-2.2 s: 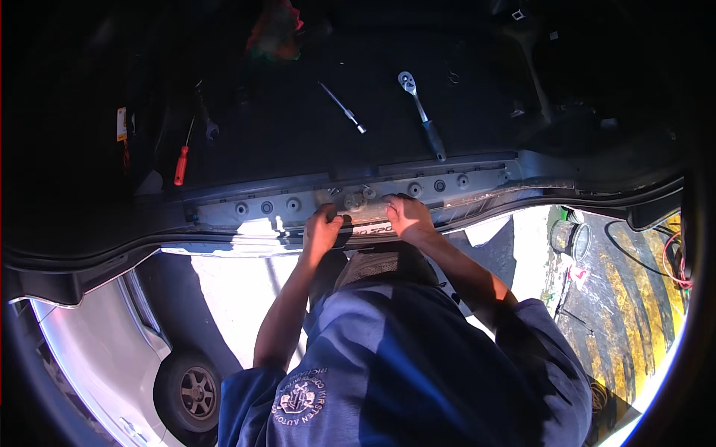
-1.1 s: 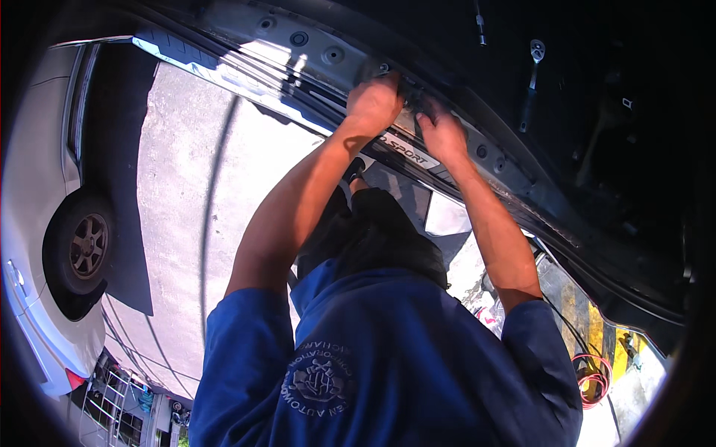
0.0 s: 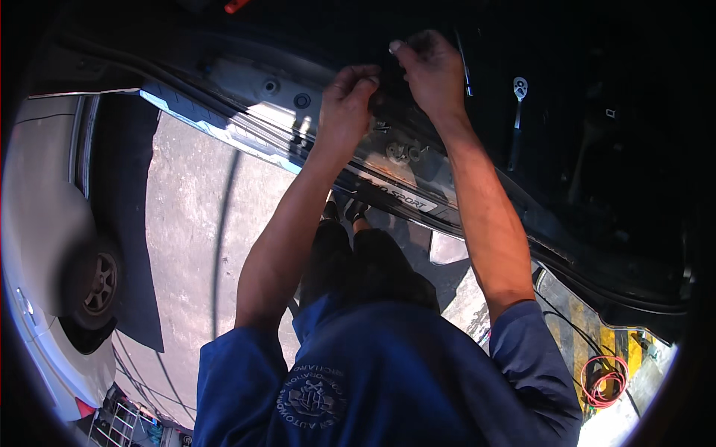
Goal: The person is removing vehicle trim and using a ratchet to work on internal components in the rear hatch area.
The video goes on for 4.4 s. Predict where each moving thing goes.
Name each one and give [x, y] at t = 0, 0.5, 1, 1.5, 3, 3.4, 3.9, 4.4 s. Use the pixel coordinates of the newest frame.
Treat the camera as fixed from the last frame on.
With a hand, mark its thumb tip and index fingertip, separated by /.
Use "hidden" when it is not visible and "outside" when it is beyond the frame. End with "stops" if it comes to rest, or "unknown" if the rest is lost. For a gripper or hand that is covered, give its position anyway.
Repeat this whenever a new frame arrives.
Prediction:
short chrome socket: [373, 79] [364, 32] stops
wide-headed bolt: [395, 47] hidden hidden hidden [475, 98] stops
left hand: [374, 85]/[382, 81] [377, 149]/[373, 124] [382, 140]/[381, 131] [383, 140]/[385, 133] [374, 142]/[373, 138] [375, 137]/[375, 128] [376, 137]/[373, 130] [383, 139]/[383, 139]
right hand: [393, 44]/[404, 46] [423, 100]/[430, 91] [432, 166]/[424, 140] [430, 162]/[437, 154] [449, 141]/[452, 140] [406, 138]/[411, 138] [396, 137]/[417, 136] [400, 143]/[413, 134]

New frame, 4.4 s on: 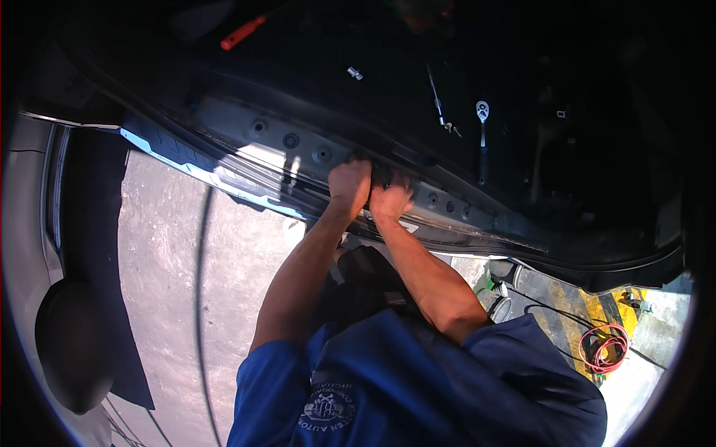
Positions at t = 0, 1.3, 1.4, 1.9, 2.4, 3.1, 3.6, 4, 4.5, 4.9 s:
large round metal washer: hidden hidden hidden hidden hidden hidden [404, 193] [404, 193] [379, 205] [378, 201]
short silver bolt: hidden [470, 132] [469, 127] [465, 103] stops
long silver bolt: hidden hidden hidden hidden hidden [357, 170] [405, 117] [428, 102] stops
left hand: [365, 172]/[364, 171] [358, 181]/[354, 174] [358, 183]/[353, 174] [359, 184]/[351, 176] [361, 184]/[353, 176] [354, 179]/[347, 173] [396, 125]/[387, 120] [396, 130]/[383, 117] [362, 228]/[360, 217] [418, 116]/[400, 103]
right hand: [379, 174]/[389, 164] [470, 140]/[469, 141] [467, 137]/[468, 137] [398, 187]/[393, 170] [408, 193]/[403, 173] [402, 199]/[403, 194] [424, 183]/[424, 177] [437, 175]/[433, 164] [391, 209]/[387, 205] [380, 211]/[383, 200]

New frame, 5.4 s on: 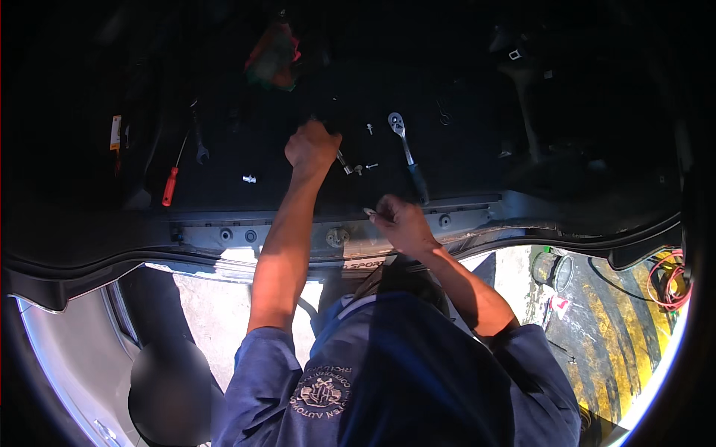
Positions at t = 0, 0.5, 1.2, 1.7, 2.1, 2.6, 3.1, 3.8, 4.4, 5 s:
chrome extension bar with socket: [339, 155] [348, 143] [374, 196] [420, 210] [462, 190] [452, 197] [450, 184] [482, 173] [502, 152] [554, 157]
large round metal washer: [369, 211] [386, 154] [386, 154] [386, 154] [386, 154] [386, 154] [386, 154] [386, 154] [386, 154] hidden
thin silver bolt: [371, 167] [371, 167] [371, 167] [371, 167] hidden hidden hidden hidden [502, 121] [578, 141]
left hand: [337, 135]/[318, 136] [351, 140]/[348, 148] [334, 150]/[338, 148] [397, 177]/[409, 176] [378, 160]/[361, 156] [363, 163]/[356, 158] [367, 175]/[354, 167] [441, 118]/[439, 123] [502, 114]/[500, 119] [558, 117]/[558, 123]
right hand: [375, 220]/[381, 216] [354, 174]/[366, 162] [397, 229]/[401, 222] [430, 235]/[423, 243] [460, 223]/[452, 223] [453, 229]/[447, 234] [457, 213]/[454, 218] [487, 203]/[479, 209] [509, 180]/[499, 181] [543, 163]/[536, 156]

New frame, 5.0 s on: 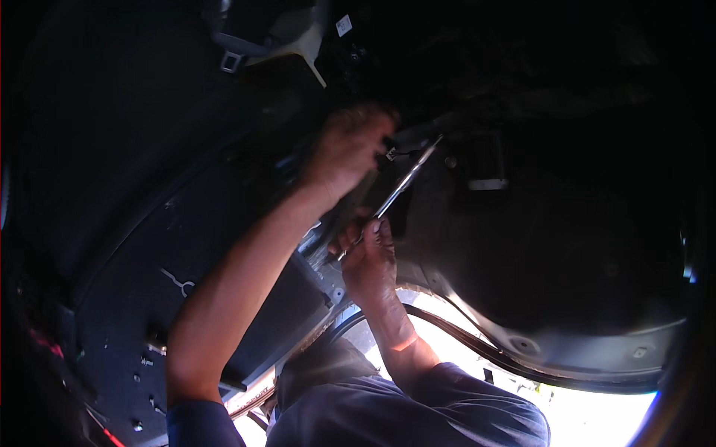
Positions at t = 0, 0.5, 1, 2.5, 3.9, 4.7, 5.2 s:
chrome extension bar with socket: [394, 196] [410, 175] [416, 166] [437, 150] [454, 124] [454, 140] [478, 140]
thin silver bolt: [440, 139] [451, 115] [448, 108] [455, 98] [455, 88] hidden hidden
left hand: [379, 115]/[384, 116] [354, 70]/[355, 74] [359, 66]/[354, 67] [364, 72]/[358, 72] [365, 82]/[343, 75] [355, 86]/[341, 79] [354, 86]/[344, 78]
right hand: [375, 223]/[358, 210] [411, 193]/[394, 174] [426, 179]/[409, 157] [448, 162]/[437, 130] [467, 139]/[456, 122] [472, 139]/[460, 117] [478, 143]/[478, 125]

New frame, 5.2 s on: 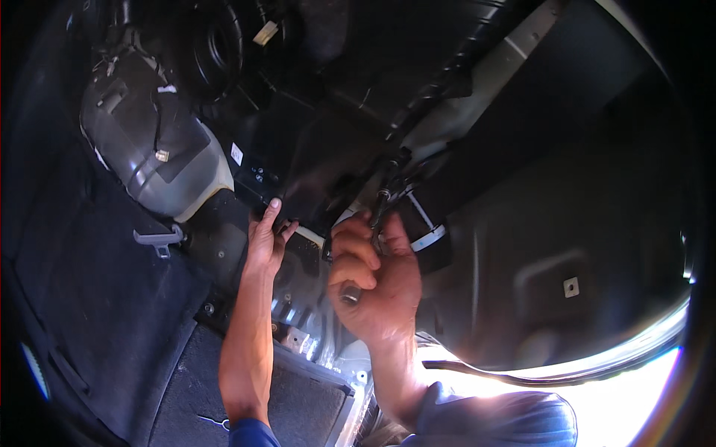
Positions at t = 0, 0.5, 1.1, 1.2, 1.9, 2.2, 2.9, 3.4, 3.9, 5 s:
chrome extension bar with socket: [376, 220] [373, 215] [373, 213] [372, 208] [356, 209] [344, 237] [354, 199] [364, 196] [355, 199] [356, 206]
left hand: [273, 206]/[264, 198] [272, 204]/[265, 199] [275, 204]/[266, 198] [271, 204]/[262, 200] [345, 241]/[337, 243] [345, 226]/[361, 253] [330, 246]/[326, 236] [349, 240]/[336, 244] [336, 248]/[331, 242] [359, 239]/[348, 243]
right hand: [380, 219]/[365, 211] [384, 216]/[370, 207] [387, 209]/[372, 199] [384, 204]/[373, 199] [370, 199]/[345, 198] [368, 196]/[351, 203] [374, 190]/[352, 194] [372, 190]/[341, 188] [376, 181]/[350, 186] [372, 178]/[349, 178]

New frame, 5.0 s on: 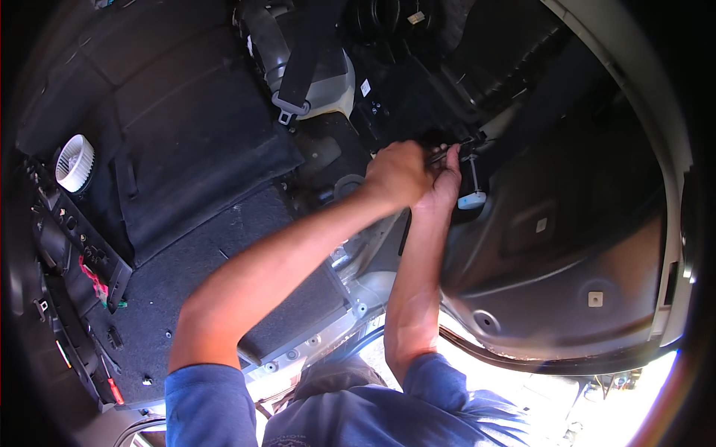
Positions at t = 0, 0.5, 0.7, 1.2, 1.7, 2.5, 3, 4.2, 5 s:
chrome extension bar with socket: [437, 156] [442, 156] [437, 151] [430, 149] [442, 150] [423, 171] [433, 178] [418, 178] [258, 233]
left hand: [429, 173]/[420, 175] [436, 174]/[433, 172] [424, 166]/[418, 160] [418, 160]/[414, 161] [431, 172]/[424, 172] [433, 154]/[431, 177] [446, 165]/[442, 186] [407, 179]/[397, 182] [525, 90]/outside
right hand: [458, 148]/[442, 139] [457, 148]/[443, 145] [449, 147]/[434, 138] [446, 147]/[430, 136] [458, 150]/[436, 138] [385, 192]/[370, 181] [316, 272]/[318, 259] [309, 273]/[313, 257] [307, 280]/[320, 257]

